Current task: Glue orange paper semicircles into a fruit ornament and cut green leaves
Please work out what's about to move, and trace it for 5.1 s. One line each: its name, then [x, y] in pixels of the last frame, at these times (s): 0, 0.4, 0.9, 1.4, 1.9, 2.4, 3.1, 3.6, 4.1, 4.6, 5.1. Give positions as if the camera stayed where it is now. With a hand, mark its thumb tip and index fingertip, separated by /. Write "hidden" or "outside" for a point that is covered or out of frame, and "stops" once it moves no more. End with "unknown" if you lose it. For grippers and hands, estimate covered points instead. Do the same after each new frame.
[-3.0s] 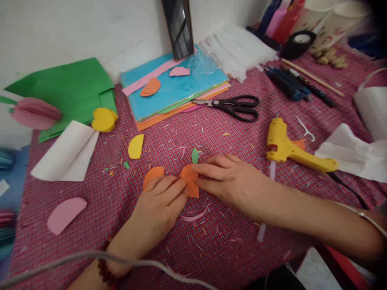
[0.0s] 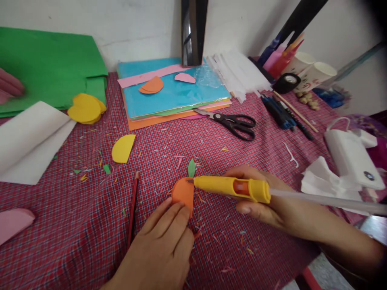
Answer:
yellow hot glue gun: [239, 188] [242, 186] [238, 195] [239, 190] [236, 193] [235, 178] [229, 192] [228, 198] [227, 200] [237, 198] [249, 204]
orange paper semicircle: hidden [197, 237] [195, 239] [195, 241] [191, 242] [176, 231] [179, 230] stops
left hand: [185, 243]/[195, 235] [186, 246]/[194, 234] [186, 250]/[190, 239] [189, 255]/[193, 242] [182, 252]/[184, 243] [165, 231]/[173, 232] [163, 240]/[173, 232] [165, 238]/[174, 232] [168, 239]/[174, 233] [165, 237]/[173, 232] [161, 239]/[175, 232]
right hand: [235, 209]/[224, 186] [240, 206]/[226, 185] [237, 218]/[221, 189] [240, 210]/[226, 187] [238, 209]/[229, 201] [236, 193]/[227, 189] [226, 211]/[220, 193] [224, 220]/[216, 197] [223, 223]/[218, 202] [236, 217]/[226, 202] [247, 224]/[234, 201]

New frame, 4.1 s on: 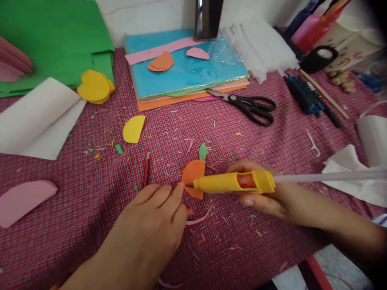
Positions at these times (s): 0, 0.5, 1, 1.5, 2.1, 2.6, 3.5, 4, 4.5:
yellow hot glue gun: [241, 183] [251, 180] [263, 187] [257, 164] [240, 175] [262, 175] [297, 157] [301, 162] [301, 162]
orange paper semicircle: [189, 211] [190, 212] [190, 212] [189, 211] [189, 212] [188, 212] [179, 187] [211, 220] [170, 177]
left hand: [179, 216]/[184, 212] [176, 214]/[184, 211] [173, 214]/[185, 210] [172, 216]/[183, 214] [178, 214]/[186, 210] [178, 214]/[183, 215] [172, 183]/[161, 179] [200, 245]/[209, 246] [156, 200]/[179, 199]
right hand: [236, 204]/[230, 185] [250, 200]/[238, 185] [260, 207]/[247, 185] [251, 181]/[244, 165] [230, 193]/[227, 179] [261, 196]/[246, 178] [309, 172]/[298, 150] [203, 202]/[212, 217] [223, 175]/[214, 180]

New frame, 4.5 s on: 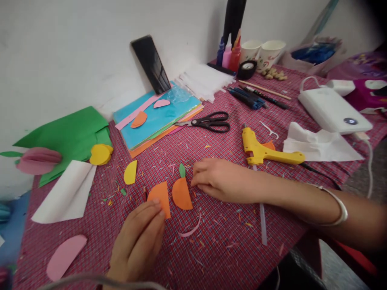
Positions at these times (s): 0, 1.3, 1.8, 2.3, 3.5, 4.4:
orange paper semicircle: [160, 200] [177, 197] [177, 194] [175, 192] [179, 193] [179, 193]
left hand: [155, 221]/[166, 214] [163, 222]/[177, 213] [162, 218]/[178, 205] [159, 218]/[178, 205] [170, 213]/[178, 206] [173, 211]/[182, 204]

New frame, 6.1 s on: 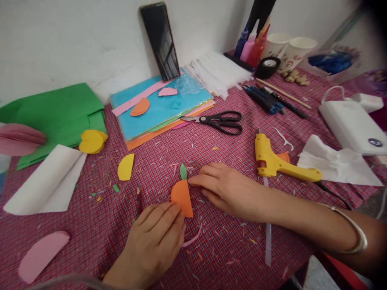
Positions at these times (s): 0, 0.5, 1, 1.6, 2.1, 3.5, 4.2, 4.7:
orange paper fruit ornament with green leaf: [182, 197] [183, 197] [182, 204] [181, 222] hidden hidden hidden hidden
left hand: [180, 223]/[187, 218] [170, 210]/[173, 206] unknown
right hand: [202, 189]/[189, 187] [200, 198]/[183, 198] [209, 174]/[194, 173] [234, 190]/[204, 160] unknown

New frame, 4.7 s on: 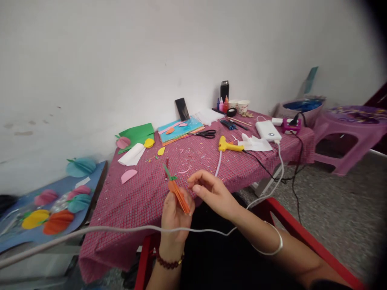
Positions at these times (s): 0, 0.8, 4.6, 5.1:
orange paper fruit ornament with green leaf: [179, 196] [191, 194] [188, 200] [188, 202]
left hand: [176, 192]/[182, 194] [179, 198]/[194, 191] [176, 199]/[185, 183] unknown
right hand: [190, 189]/[188, 186] [195, 190]/[195, 192] [194, 198]/[192, 198] [190, 201]/[193, 200]

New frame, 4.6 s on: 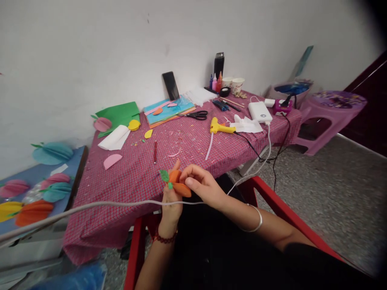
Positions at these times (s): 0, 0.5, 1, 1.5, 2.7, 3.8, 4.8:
right hand: [185, 180]/[183, 181] [181, 184]/[184, 182] [185, 186]/[181, 190] [185, 175]/[187, 174] [188, 172]/[187, 166] [182, 178]/[189, 179] [184, 174]/[189, 177]

